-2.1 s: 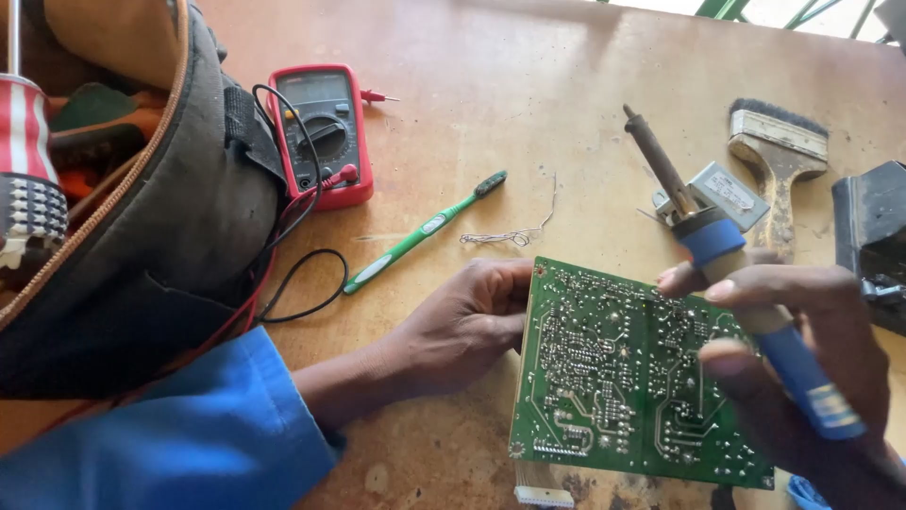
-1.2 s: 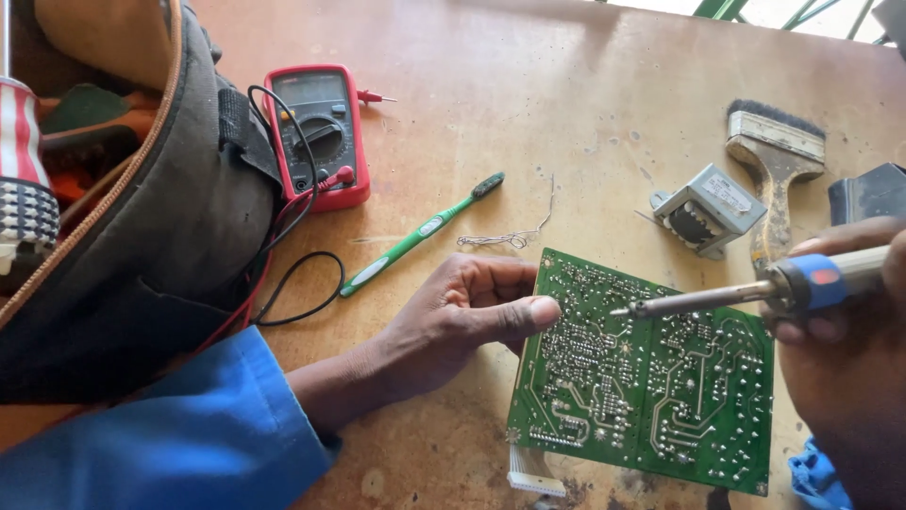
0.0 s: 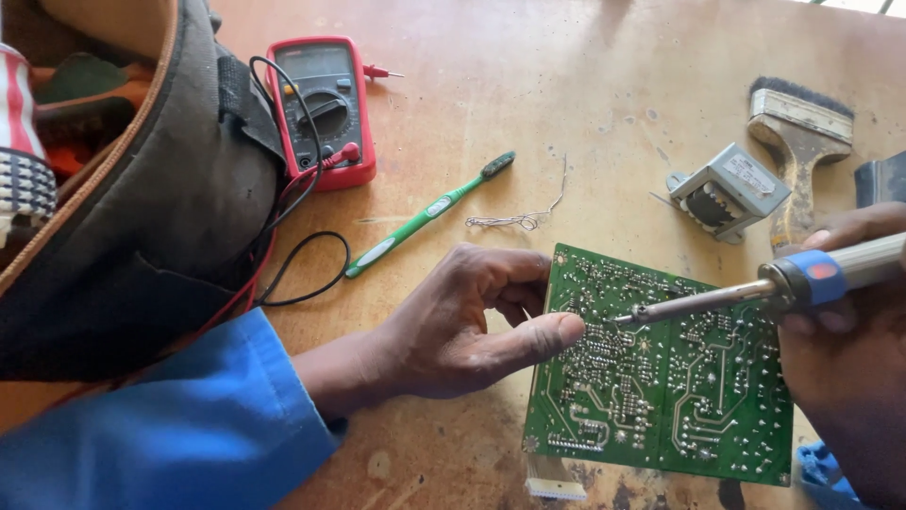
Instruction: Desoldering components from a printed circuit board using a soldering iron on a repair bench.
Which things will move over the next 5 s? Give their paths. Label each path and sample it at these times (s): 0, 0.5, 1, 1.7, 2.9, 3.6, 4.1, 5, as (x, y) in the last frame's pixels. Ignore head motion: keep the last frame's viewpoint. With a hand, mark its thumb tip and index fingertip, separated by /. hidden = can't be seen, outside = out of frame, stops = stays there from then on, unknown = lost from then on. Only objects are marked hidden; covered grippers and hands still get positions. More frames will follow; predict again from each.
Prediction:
green printed circuit board: (661, 363) (668, 359) (662, 353) (661, 350) (657, 353) (625, 295) (621, 287) (615, 283)
soldering iron with blue handle: (814, 278) (820, 274) (805, 257) (796, 265) (790, 266) (762, 222) (748, 228) (734, 220)
left hand: (582, 326)/(584, 334) (583, 328)/(594, 328) (578, 314)/(610, 285) (565, 311)/(584, 285) (565, 314)/(588, 280) (535, 237)/(515, 247) (532, 232)/(507, 242) (528, 230)/(519, 243)
right hand: (807, 294)/(813, 253) (870, 234)/(834, 245) (863, 222)/(821, 235) (861, 222)/(810, 255) (851, 221)/(796, 251) (818, 167)/(774, 209) (776, 193)/(749, 215) (779, 163)/(756, 210)

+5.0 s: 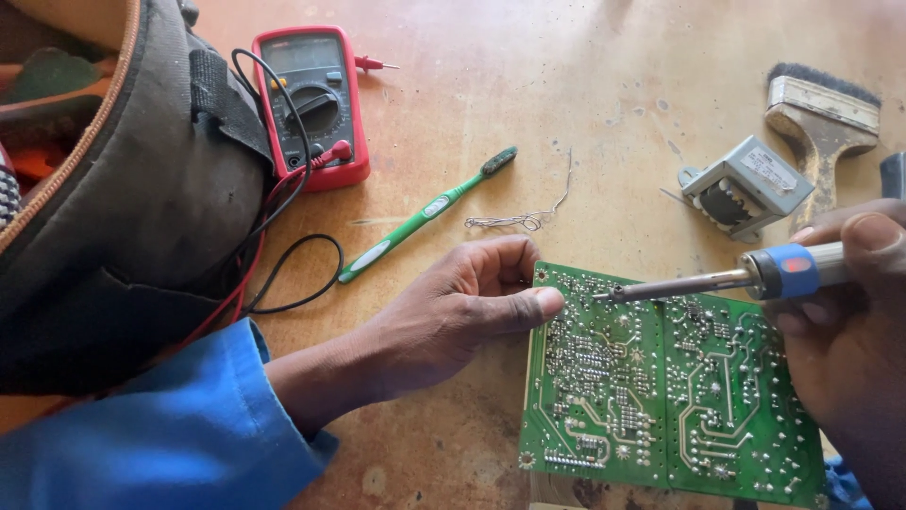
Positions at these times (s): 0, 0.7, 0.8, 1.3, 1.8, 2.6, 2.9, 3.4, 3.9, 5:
green printed circuit board: (668, 380) (668, 382) (668, 381) (666, 383) (664, 381) (709, 432) (741, 441) (810, 475) (783, 475) (668, 394)
soldering iron with blue handle: (788, 271) (787, 276) (786, 275) (788, 277) (789, 274) (905, 252) outside outside outside (829, 330)
left hand: (562, 301)/(546, 307) (561, 301)/(533, 303) (561, 301)/(526, 306) (560, 306)/(545, 308) (558, 306)/(537, 304) (589, 338)/(564, 337) (639, 430)/(609, 432) outside outside (533, 355)/(543, 324)
right hand: (859, 219)/(813, 258) (847, 236)/(807, 259) (830, 244)/(803, 253) (852, 229)/(810, 260) (820, 246)/(804, 249) outside outside outside outside outside/(851, 308)

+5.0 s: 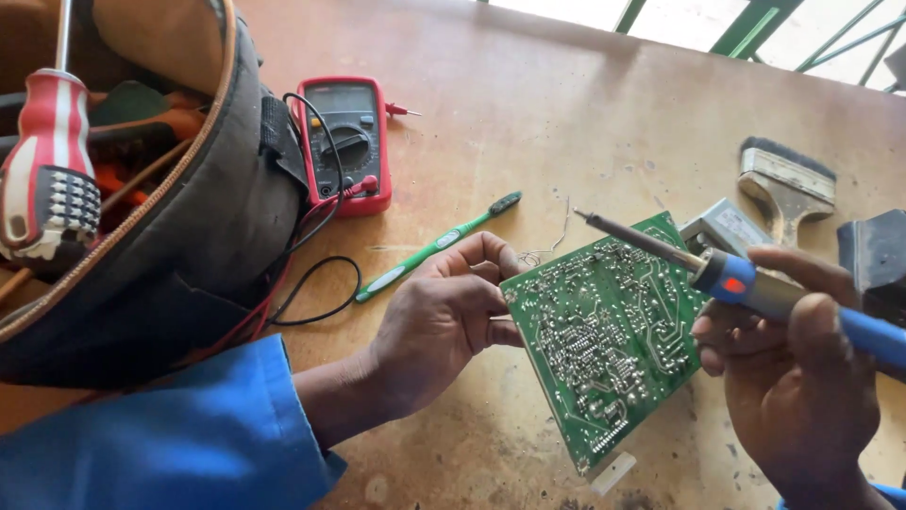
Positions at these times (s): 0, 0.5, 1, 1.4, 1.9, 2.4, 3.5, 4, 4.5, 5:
green printed circuit board: (612, 333) (606, 326) (607, 327) (605, 331) (608, 334) (610, 349) (609, 350) (615, 351) (612, 351) (608, 345)
soldering iron with blue handle: (732, 279) (727, 296) (717, 295) (716, 300) (720, 305) (733, 303) (729, 306) (738, 306) (733, 311) (727, 311)
left hand: (506, 304)/(514, 276) (536, 292)/(521, 266) (537, 305)/(523, 274) (538, 307)/(517, 277) (535, 311)/(518, 286) (532, 338)/(524, 307) (543, 328)/(540, 300) (544, 318)/(540, 294) (542, 315)/(520, 290) (537, 330)/(516, 297)
right hand: (806, 304)/(750, 267) (795, 288)/(716, 273) (789, 291)/(709, 272) (775, 296)/(708, 274) (773, 304)/(710, 279) (787, 294)/(718, 281) (789, 294)/(720, 281) (791, 291)/(723, 282) (785, 299)/(719, 284) (783, 304)/(721, 287)

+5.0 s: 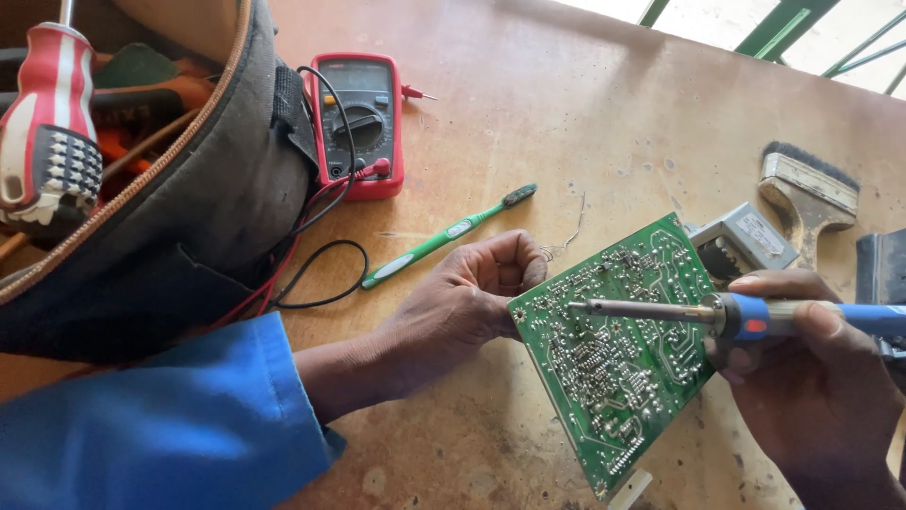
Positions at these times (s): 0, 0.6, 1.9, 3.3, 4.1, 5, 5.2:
green printed circuit board: (623, 346) (619, 341) (643, 337) (622, 331) (703, 335) (632, 336) (638, 337)
soldering iron with blue handle: (747, 317) (751, 316) (707, 297) (885, 193) (888, 226) (778, 239) (782, 238)
left hand: (551, 326)/(531, 291) (526, 306)/(530, 286) (624, 345)/(597, 319) (577, 347)/(539, 249) (577, 351)/(634, 327) (543, 469)/(567, 335) (570, 357)/(596, 355)
right hand: (809, 314)/(742, 293) (815, 312)/(747, 293) (627, 367)/(696, 350) (788, 245)/(857, 223) (720, 369)/(870, 288) (686, 381)/(768, 285) (688, 381)/(774, 286)

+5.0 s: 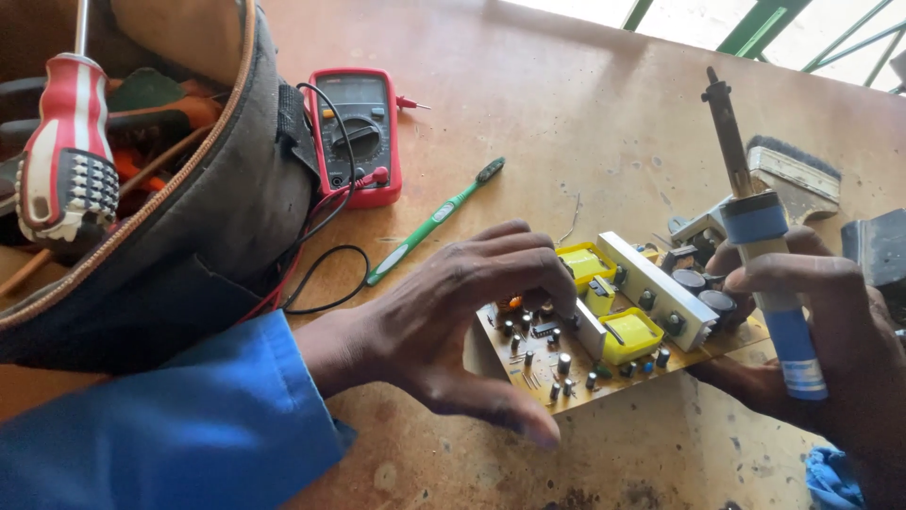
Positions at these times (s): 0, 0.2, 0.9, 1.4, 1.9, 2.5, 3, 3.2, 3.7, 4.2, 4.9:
green printed circuit board: (623, 323) (628, 324) (654, 336) (614, 324) (603, 316) (600, 324) (599, 329) (599, 330) (598, 321) stops
soldering iron with blue handle: (757, 227) (760, 225) (892, 195) (891, 177) (748, 281) (724, 284) (712, 290) (714, 293) (707, 285) stops
left hand: (541, 446)/(560, 324) (563, 342)/(589, 341) (584, 351)/(606, 356) (543, 288)/(541, 282) (531, 274)/(548, 274) (531, 280)/(550, 280) (518, 301)/(564, 277) (535, 294)/(574, 300) (511, 299)/(527, 313) (503, 284)/(544, 299) (501, 298)/(535, 304)
right hand: (679, 366)/(750, 270) (680, 366)/(755, 271) (723, 349)/(793, 258) (820, 243)/(817, 229) (810, 282)/(741, 256) (783, 263)/(709, 266) (755, 280)/(697, 267) (749, 280)/(697, 271) (752, 275)/(694, 263) (764, 271)/(692, 258) (743, 282)/(690, 263)

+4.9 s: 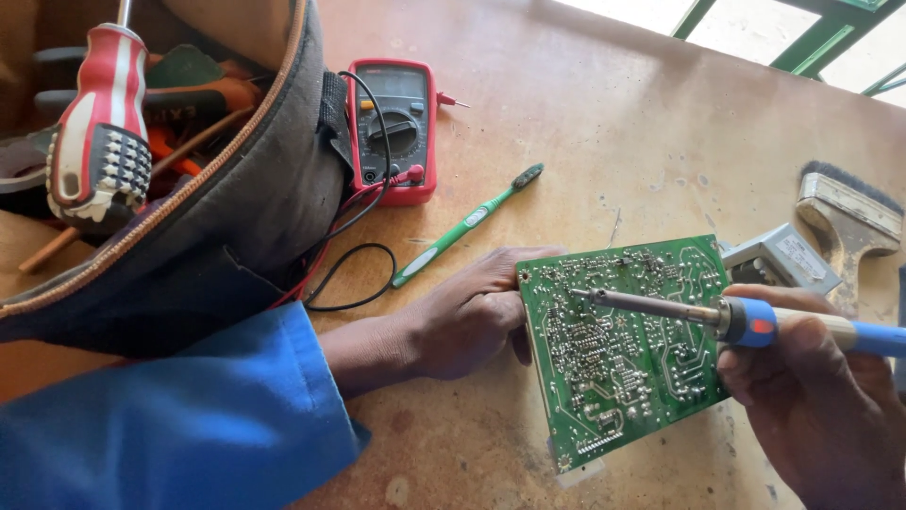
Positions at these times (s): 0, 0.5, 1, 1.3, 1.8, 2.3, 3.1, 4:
green printed circuit board: (631, 346) (640, 362) (646, 369) (645, 369) (640, 361) (639, 348) (629, 322) (666, 313)
soldering iron with blue handle: (752, 322) (767, 326) (783, 332) (781, 336) (770, 343) (763, 335) (790, 311) (772, 307)
left hand: (537, 315)/(573, 326) (563, 336)/(595, 345) (556, 349)/(591, 359) (571, 345)/(609, 352) (582, 317)/(621, 333) (566, 315)/(598, 318) (507, 228)/(502, 245) (678, 369)/(685, 345)
right hand: (800, 321)/(736, 293) (821, 326)/(749, 297) (832, 310)/(760, 306) (823, 322)/(756, 309) (817, 352)/(760, 317) (807, 346)/(758, 308) (852, 325)/(806, 284) (701, 368)/(774, 335)

